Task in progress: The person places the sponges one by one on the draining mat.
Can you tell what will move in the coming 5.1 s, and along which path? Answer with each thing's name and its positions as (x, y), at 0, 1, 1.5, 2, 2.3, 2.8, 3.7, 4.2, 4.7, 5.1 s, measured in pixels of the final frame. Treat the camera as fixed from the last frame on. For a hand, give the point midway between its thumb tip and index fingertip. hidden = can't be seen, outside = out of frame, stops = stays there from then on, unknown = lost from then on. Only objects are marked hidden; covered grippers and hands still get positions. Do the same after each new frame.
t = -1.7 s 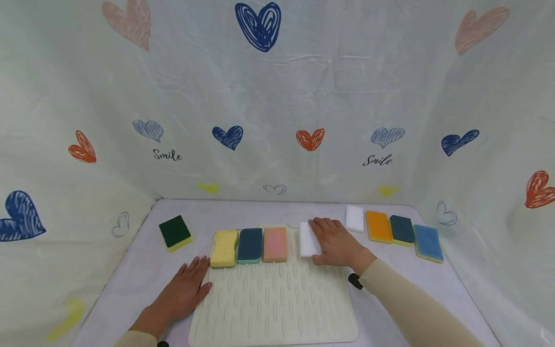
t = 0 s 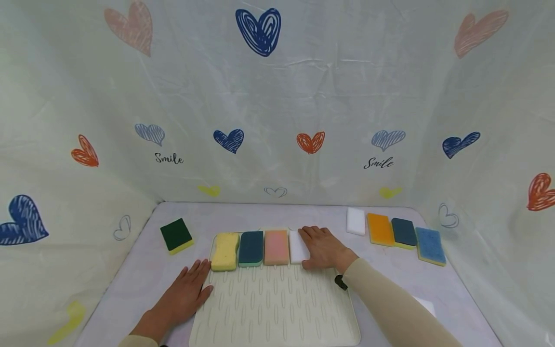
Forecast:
right hand: (298, 248) (299, 245) (323, 233) (358, 224) stops

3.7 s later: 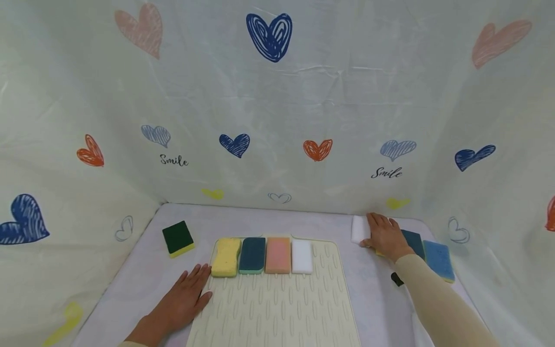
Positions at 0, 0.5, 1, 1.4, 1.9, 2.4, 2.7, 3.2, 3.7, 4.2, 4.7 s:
white sponge: (361, 229) (360, 229) (361, 229) (360, 228) (360, 231) (352, 237) (347, 242) (339, 249) (327, 254) stops
right hand: (364, 232) (362, 232) (362, 233) (363, 231) (361, 233) (353, 239) (346, 244) (337, 251) (327, 256) stops

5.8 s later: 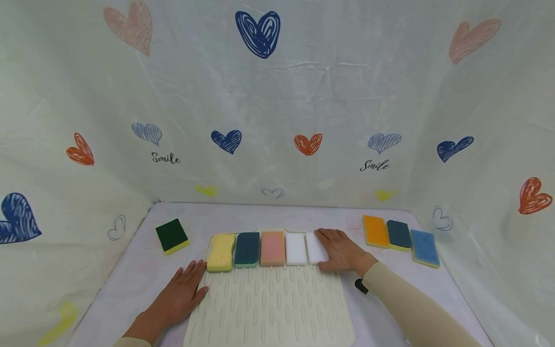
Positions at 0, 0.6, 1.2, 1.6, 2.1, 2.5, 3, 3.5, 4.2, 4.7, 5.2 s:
right hand: (316, 248) (314, 247) (333, 239) (360, 232) (382, 230) (383, 231) (381, 231) (380, 233) (379, 234) (378, 231) (373, 229)

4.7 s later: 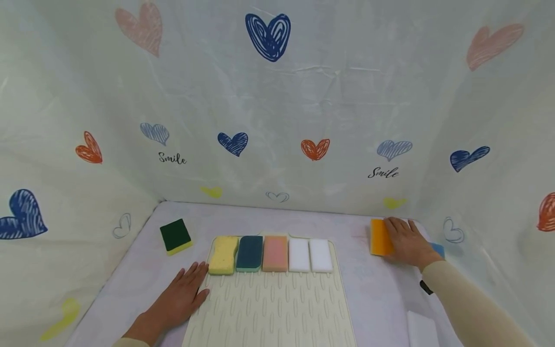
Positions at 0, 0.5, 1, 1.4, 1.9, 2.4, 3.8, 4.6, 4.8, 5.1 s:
orange sponge: (382, 237) (377, 237) (367, 239) (350, 243) (325, 249) (299, 261) (218, 309) (212, 307) stops
right hand: (385, 240) (380, 238) (369, 240) (352, 244) (326, 250) (298, 262) (214, 310) (209, 310) stops

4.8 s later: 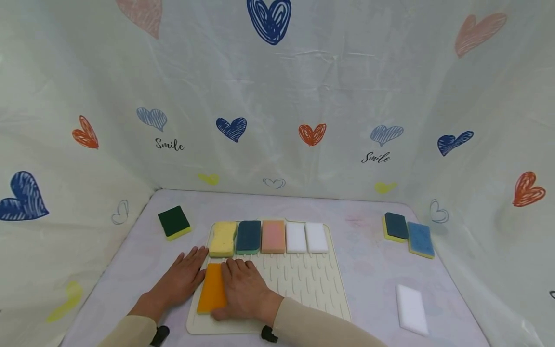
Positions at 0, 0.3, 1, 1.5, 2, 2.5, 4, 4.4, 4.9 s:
right hand: (211, 291) (211, 291) (211, 291) (215, 285) (264, 249) (329, 222) (402, 228) stops

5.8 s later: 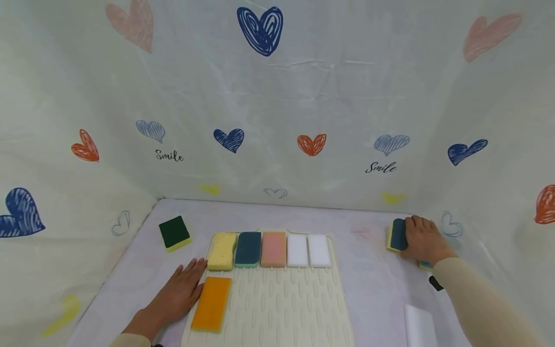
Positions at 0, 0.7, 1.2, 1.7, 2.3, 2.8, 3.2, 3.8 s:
dark teal and yellow sponge: (400, 235) (386, 230) (378, 233) (362, 237) (335, 243) (312, 250) (291, 261) (257, 287)
right hand: (405, 239) (391, 233) (383, 236) (367, 239) (339, 244) (314, 252) (292, 262) (257, 288)

